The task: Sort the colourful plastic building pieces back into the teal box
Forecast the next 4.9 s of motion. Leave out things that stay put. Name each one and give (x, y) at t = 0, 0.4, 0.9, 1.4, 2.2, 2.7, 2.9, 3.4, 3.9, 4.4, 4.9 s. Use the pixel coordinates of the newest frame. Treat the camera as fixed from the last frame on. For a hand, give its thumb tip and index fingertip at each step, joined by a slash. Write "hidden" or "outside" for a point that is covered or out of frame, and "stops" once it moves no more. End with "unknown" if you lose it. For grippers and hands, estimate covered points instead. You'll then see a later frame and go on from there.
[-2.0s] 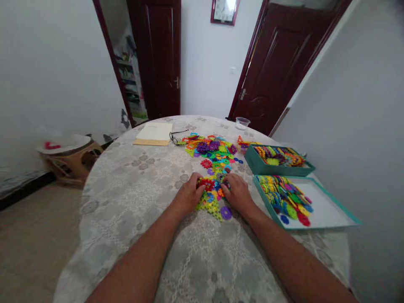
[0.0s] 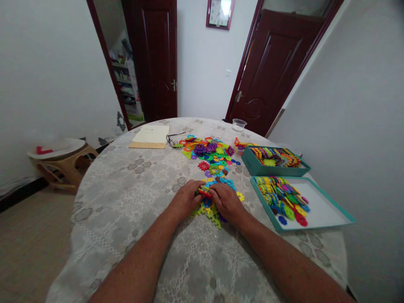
stack of red and lime gear pieces: (205, 193) (205, 192) (204, 191) (185, 174) (188, 176) (191, 176) (191, 176) (192, 177) (194, 177) (200, 181) (208, 188)
lime-green lattice building piece: (210, 214) (210, 214) (210, 214) (210, 214) (215, 220) (218, 233) (213, 235) (241, 156) (252, 138) hidden hidden
left hand: (200, 197)/(206, 186) (206, 194)/(203, 192) (203, 196)/(203, 190) (188, 176)/(185, 176) (191, 179)/(189, 178) (191, 180)/(189, 179) (191, 180)/(189, 179) (193, 181)/(190, 181) (194, 182)/(192, 181) (199, 187)/(199, 183) (205, 193)/(206, 186)
right hand: (210, 192)/(207, 194) (224, 178)/(219, 174) (225, 179)/(225, 177) (215, 191)/(213, 190) (220, 213)/(211, 203) (226, 228)/(217, 223) (226, 234)/(220, 230) (239, 163)/(241, 163) (245, 131)/(251, 133) (212, 175)/(205, 169) (213, 192)/(214, 191)

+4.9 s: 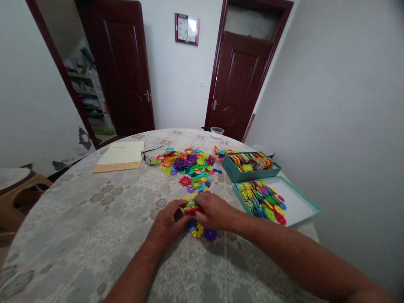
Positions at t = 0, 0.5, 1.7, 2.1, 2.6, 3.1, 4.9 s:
stack of red and lime gear pieces: (191, 210) (248, 162) (245, 168) stops
left hand: (189, 215)/(189, 206) (187, 210)/(189, 209) (182, 208)/(186, 208) (182, 208)/(186, 209) (180, 209)/(183, 204) (180, 208)/(184, 201) (193, 224)/(188, 197)
right hand: (197, 212)/(198, 210) (248, 162)/(250, 160) (198, 189)/(196, 184) (188, 180)/(187, 180) (181, 191)/(182, 180) (183, 191)/(183, 188) (192, 205)/(187, 200)

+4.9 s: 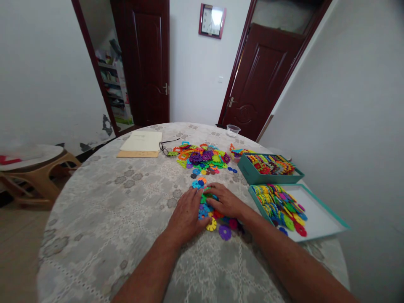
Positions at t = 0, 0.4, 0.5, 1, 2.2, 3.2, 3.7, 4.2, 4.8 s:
stack of multicoloured snowflake discs: hidden hidden hidden hidden (215, 221) (217, 217) (216, 218) (216, 218) (213, 209)
left hand: (206, 218)/(204, 192) (210, 219)/(204, 193) (210, 220)/(204, 193) (212, 222)/(206, 195) (208, 207)/(208, 194) (210, 224)/(213, 208) (211, 214)/(212, 211) (218, 222)/(219, 216) (207, 213)/(212, 210)
right hand: (208, 199)/(203, 194) (226, 169)/(228, 167) (225, 170)/(228, 167) (213, 197)/(210, 190) (228, 202)/(223, 197) (227, 221)/(228, 223) (223, 226)/(223, 228) (218, 223)/(217, 221) (216, 214)/(213, 205)

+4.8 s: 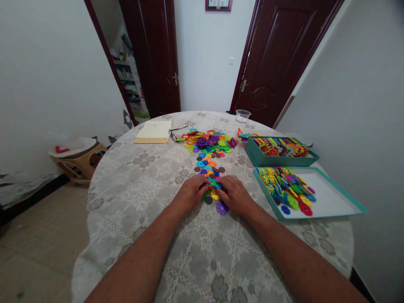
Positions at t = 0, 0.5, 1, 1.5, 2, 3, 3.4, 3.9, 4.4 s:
left hand: (208, 188)/(212, 186) (208, 189)/(213, 186) (209, 191)/(211, 189) (208, 184)/(207, 183) (210, 186)/(208, 187) (211, 188)/(210, 189) (213, 193)/(212, 194) (213, 194)/(211, 196) (213, 195)/(210, 197)
right hand: (217, 190)/(214, 182) (221, 183)/(218, 186) (221, 189)/(217, 183) (220, 197)/(220, 195) (236, 185)/(229, 181) (230, 192)/(227, 184) (226, 190)/(224, 189) (230, 197)/(229, 194) (222, 191)/(220, 182)

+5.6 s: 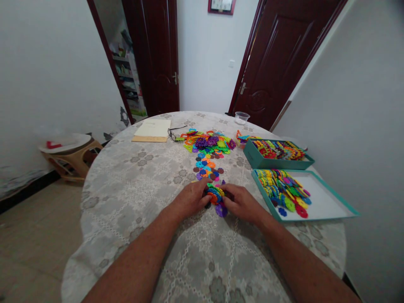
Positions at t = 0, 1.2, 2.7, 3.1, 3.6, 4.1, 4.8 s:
stack of multicoloured snowflake discs: (215, 193) (214, 194) (216, 188) (222, 189) (293, 180) (292, 183) (289, 182)
left hand: (209, 198)/(214, 187) (210, 190)/(217, 182) (209, 181)/(211, 176) (216, 188)/(222, 184) (209, 201)/(210, 185) (206, 206)/(209, 187) (209, 198)/(210, 186)
right hand: (224, 199)/(214, 191) (217, 199)/(214, 192) (218, 195)/(214, 182) (220, 195)/(217, 187) (292, 176)/(293, 175) (291, 184)/(297, 184) (217, 219)/(216, 202)

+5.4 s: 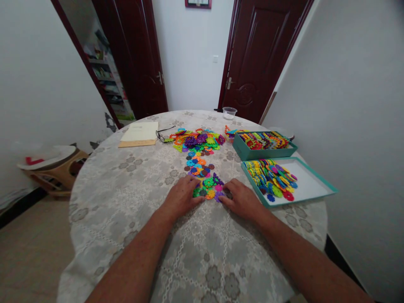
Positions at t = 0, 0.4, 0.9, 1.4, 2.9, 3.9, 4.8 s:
large purple snowflake disc: (220, 196) (219, 196) (219, 198) (235, 185) (211, 196) hidden hidden
green snowflake discs: (198, 192) (199, 192) (197, 192) (206, 193) (204, 195) (207, 193) (216, 204)
left hand: (204, 198)/(203, 184) (200, 198)/(198, 193) (198, 198)/(194, 192) (205, 194)/(207, 193) (204, 202)/(203, 193) (202, 198)/(210, 182) (203, 195)/(203, 188)
right hand: (220, 197)/(223, 192) (220, 199)/(223, 196) (220, 201)/(220, 194) (236, 182)/(232, 182) (212, 191)/(210, 192) (210, 199)/(205, 197) (220, 208)/(217, 204)

